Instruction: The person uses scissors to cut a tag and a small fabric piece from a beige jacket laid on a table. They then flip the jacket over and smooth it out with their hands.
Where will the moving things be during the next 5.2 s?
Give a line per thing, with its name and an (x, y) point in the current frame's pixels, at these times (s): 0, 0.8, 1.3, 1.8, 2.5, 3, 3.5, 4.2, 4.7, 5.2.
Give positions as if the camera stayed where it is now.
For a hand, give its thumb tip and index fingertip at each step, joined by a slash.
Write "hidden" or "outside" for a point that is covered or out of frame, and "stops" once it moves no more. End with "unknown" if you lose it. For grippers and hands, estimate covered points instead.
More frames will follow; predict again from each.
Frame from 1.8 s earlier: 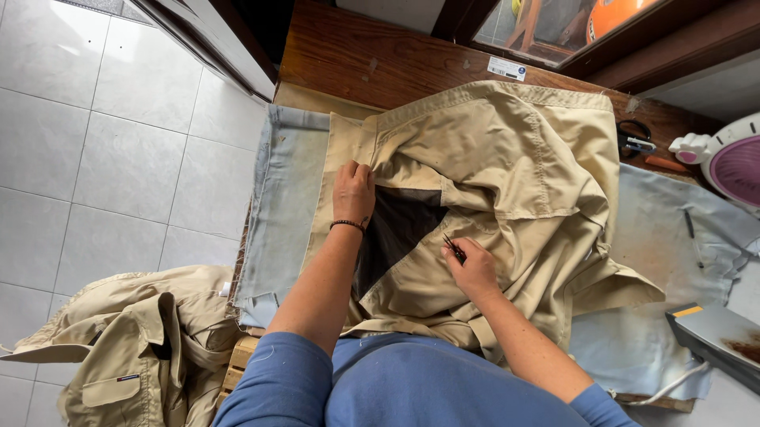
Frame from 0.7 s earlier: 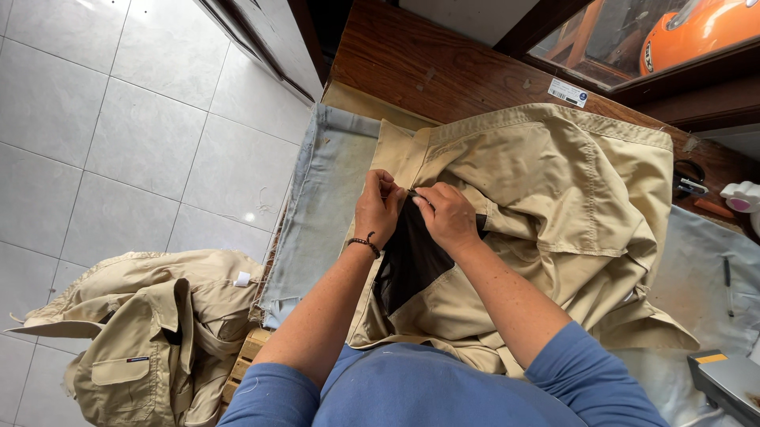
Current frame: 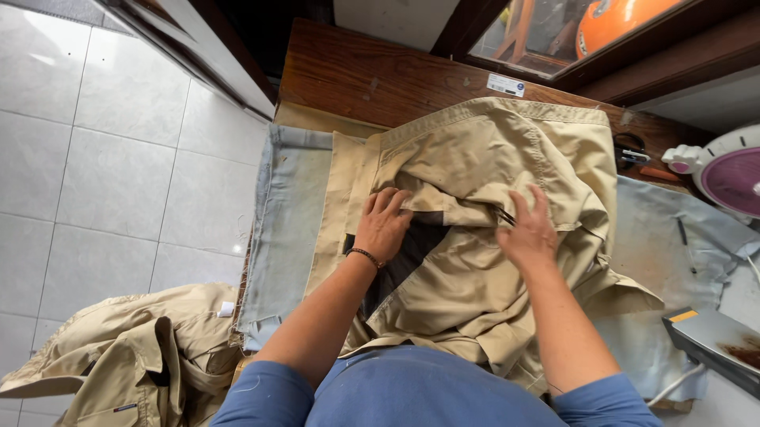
beige jacket with dark lining: (469, 225) (477, 320) (468, 332) (458, 333) (458, 325) (457, 324) (459, 326) (460, 325) (462, 339) (461, 336)
small black thread snips: (505, 217) (560, 396) hidden hidden (411, 317) (380, 302) (390, 305) (397, 297) (406, 314) (397, 317)
left hand: (406, 223)/(404, 218) (370, 368)/(376, 359) (379, 351)/(346, 292) (374, 322)/(374, 306) (374, 292)/(367, 294) (373, 295)/(365, 297) (353, 290)/(354, 286) (371, 300)/(358, 283) (380, 311)/(381, 287) (364, 337)/(374, 292)
right hand: (503, 231)/(510, 195) (571, 413)/(560, 394) (532, 335)/(532, 308) (477, 336)/(472, 323) (402, 321)/(404, 307) (385, 308)/(389, 302) (388, 310)/(393, 303) (394, 300)/(399, 296) (379, 316)/(386, 311) (377, 318)/(383, 317)

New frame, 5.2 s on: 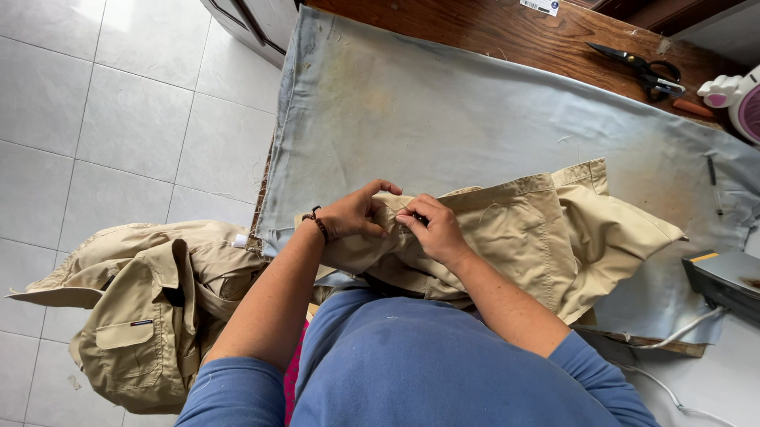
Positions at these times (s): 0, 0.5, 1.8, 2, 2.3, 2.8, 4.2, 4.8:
small black thread snips: (417, 217) (406, 209) (420, 216) (408, 223) (410, 220) (417, 206) (408, 224) (437, 244)
left hand: (383, 237)/(395, 196) (381, 238)/(391, 196) (394, 212)/(398, 210) (385, 212)/(397, 192) (388, 213)/(394, 212) (397, 227)/(399, 222) (388, 207)/(388, 208) (406, 216)/(403, 216)
right hand: (397, 217)/(403, 217) (388, 212)/(394, 208) (400, 220)/(404, 202) (401, 223)/(399, 219) (396, 218)/(397, 217) (403, 212)/(406, 209) (395, 223)/(399, 219) (425, 243)/(432, 236)

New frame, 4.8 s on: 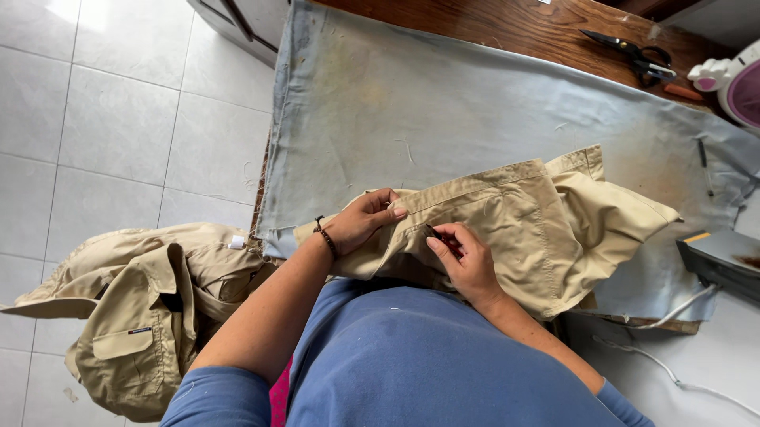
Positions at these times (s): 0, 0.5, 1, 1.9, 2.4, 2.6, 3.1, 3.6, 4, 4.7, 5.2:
beige jacket with dark lining: (487, 228) (493, 229) (495, 228) (497, 225) (498, 224) (498, 224) (498, 224) (498, 224) (498, 223) (504, 226) (498, 229)
small black thread snips: (441, 237) (439, 243) (432, 240) (440, 236) (437, 234) (438, 234) (435, 236) (427, 236) (444, 236) (448, 236) (482, 247)
left hand: (408, 210)/(405, 211) (412, 216)/(409, 214) (412, 216)/(410, 216) (418, 215)/(414, 215) (419, 215)/(415, 213) (419, 215)/(415, 213) (420, 215)/(416, 213) (420, 216)/(416, 214) (418, 214)/(414, 212) (422, 215)/(420, 213) (443, 195)/(433, 183)
right hand: (428, 237)/(435, 229) (432, 242)/(434, 235) (432, 240)/(431, 237) (435, 234)/(438, 228) (433, 236)/(437, 228) (435, 236)/(437, 226) (431, 238)/(432, 230) (429, 237)/(431, 234) (434, 235)/(436, 226) (423, 243)/(436, 220) (468, 243)/(474, 239)

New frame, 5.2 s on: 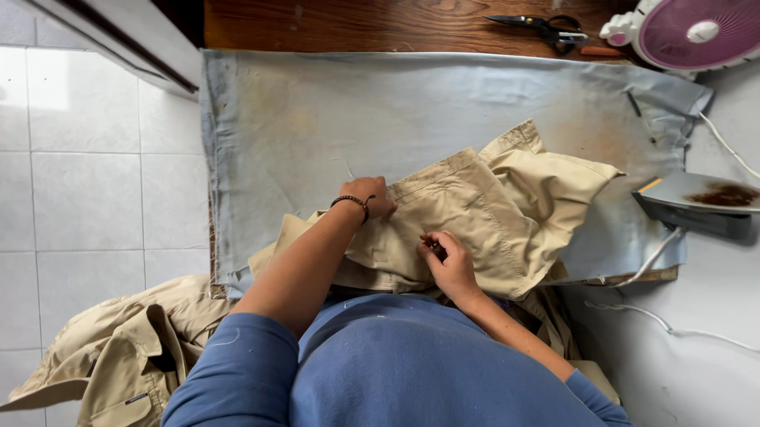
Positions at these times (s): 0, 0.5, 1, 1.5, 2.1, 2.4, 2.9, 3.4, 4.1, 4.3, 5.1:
beige jacket with dark lining: (451, 223) (476, 216) (474, 216) (482, 211) (480, 214) (476, 215) (473, 212) (466, 212) stops
small black thread snips: (433, 246) (464, 201) (503, 193) (487, 218) (504, 216) (545, 201) (493, 219) (482, 216) (492, 220) (490, 223) (489, 226)
left hand: (390, 202)/(380, 192) (425, 194)/(418, 201) (449, 199)/(448, 200) (457, 200)/(459, 199) (456, 204)/(457, 204) (451, 208)/(449, 206) (461, 205)/(458, 207) (454, 201)/(450, 204) (451, 200)/(451, 205) (452, 203)/(454, 206) (456, 204)/(460, 207)
right hand: (418, 244)/(424, 239) (433, 206)/(449, 189) (498, 190)/(491, 183) (477, 215)/(484, 206) (473, 213)/(492, 199) (542, 190)/(532, 197) (480, 209)/(481, 208) (474, 211)/(478, 210) (482, 219)/(489, 205) (482, 224)/(489, 211) (483, 225)/(490, 217)

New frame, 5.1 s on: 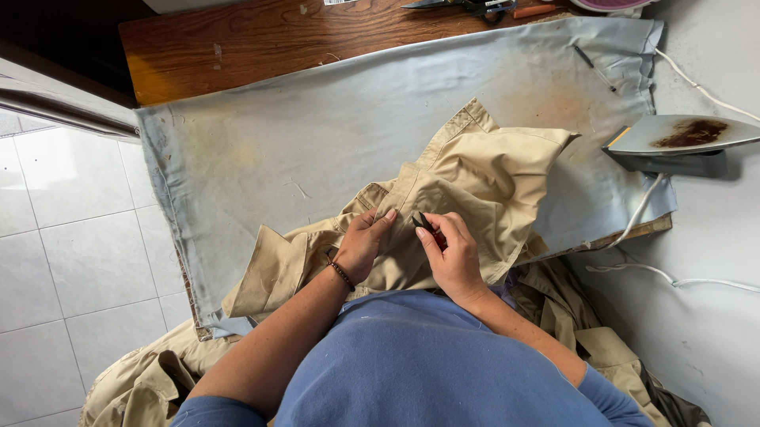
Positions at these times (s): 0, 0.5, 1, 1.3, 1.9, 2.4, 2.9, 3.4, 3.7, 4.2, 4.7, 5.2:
beige jacket with dark lining: (410, 216) (411, 216) (409, 217) (410, 217) (407, 216) (409, 216) (404, 215) (396, 211) (385, 217) (386, 213) (387, 206) (391, 170)
small black thread snips: (426, 227) (428, 225) (425, 224) (425, 227) (423, 229) (423, 227) (489, 198) (473, 196) (470, 165) (541, 113) (536, 117) (560, 57)
left hand: (397, 209)/(404, 210) (395, 215)/(403, 213) (394, 210)/(400, 206) (399, 211)/(401, 208) (398, 212)/(400, 213) (392, 212)/(394, 212) (368, 163)/(361, 164) (357, 256)/(338, 222) (318, 250)/(315, 233) (269, 186)/(273, 181) (305, 209)/(305, 209) (238, 136)/(229, 116)
right hand: (419, 227)/(427, 216) (422, 226)/(428, 216) (419, 226)/(424, 214) (417, 232)/(424, 218) (416, 229)/(422, 222) (418, 228)/(421, 225) (473, 184)/(469, 199) (447, 199)/(460, 188) (450, 163)/(456, 169) (525, 119)/(536, 120) (523, 119)/(525, 121) (554, 49)/(548, 42)

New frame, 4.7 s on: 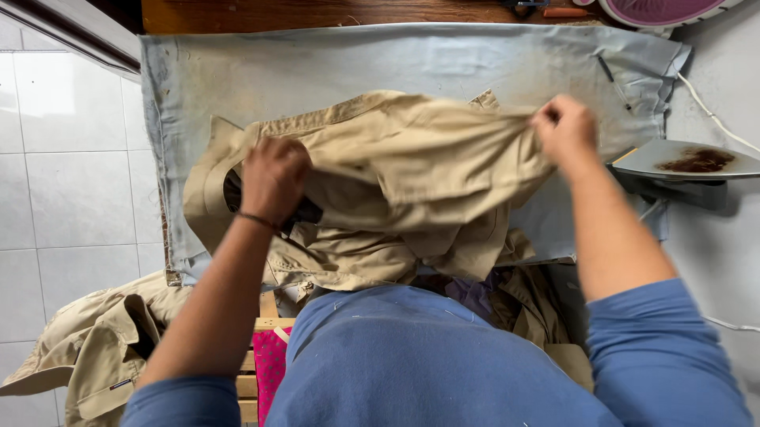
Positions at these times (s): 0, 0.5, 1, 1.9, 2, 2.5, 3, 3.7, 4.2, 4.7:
beige jacket with dark lining: (386, 178) (396, 137) (384, 137) (391, 127) (384, 114) (390, 105) (381, 114) (377, 127) (371, 120) (362, 117)
small black thread snips: (552, 115) (589, 50) (518, 202) (579, 136) (609, 83) (574, 95) (511, 223) (437, 196) (382, 176) hidden
left hand: (302, 164)/(301, 163) (245, 71)/(239, 45) (251, 179)/(206, 177) (236, 123)/(216, 122) (209, 83)/(194, 84) (269, 131)/(246, 117) (255, 179)/(238, 177) (255, 217)/(239, 217) (254, 221)/(235, 218) (234, 221)/(225, 228)
right hand: (538, 115)/(541, 117) (585, 40)/(580, 31) (490, 200)/(502, 202) (556, 140)/(564, 133) (581, 90)/(588, 83) (571, 87)/(569, 79) (489, 227)/(500, 220) (514, 189)/(517, 189) (389, 172)/(379, 164) (362, 179)/(361, 174)

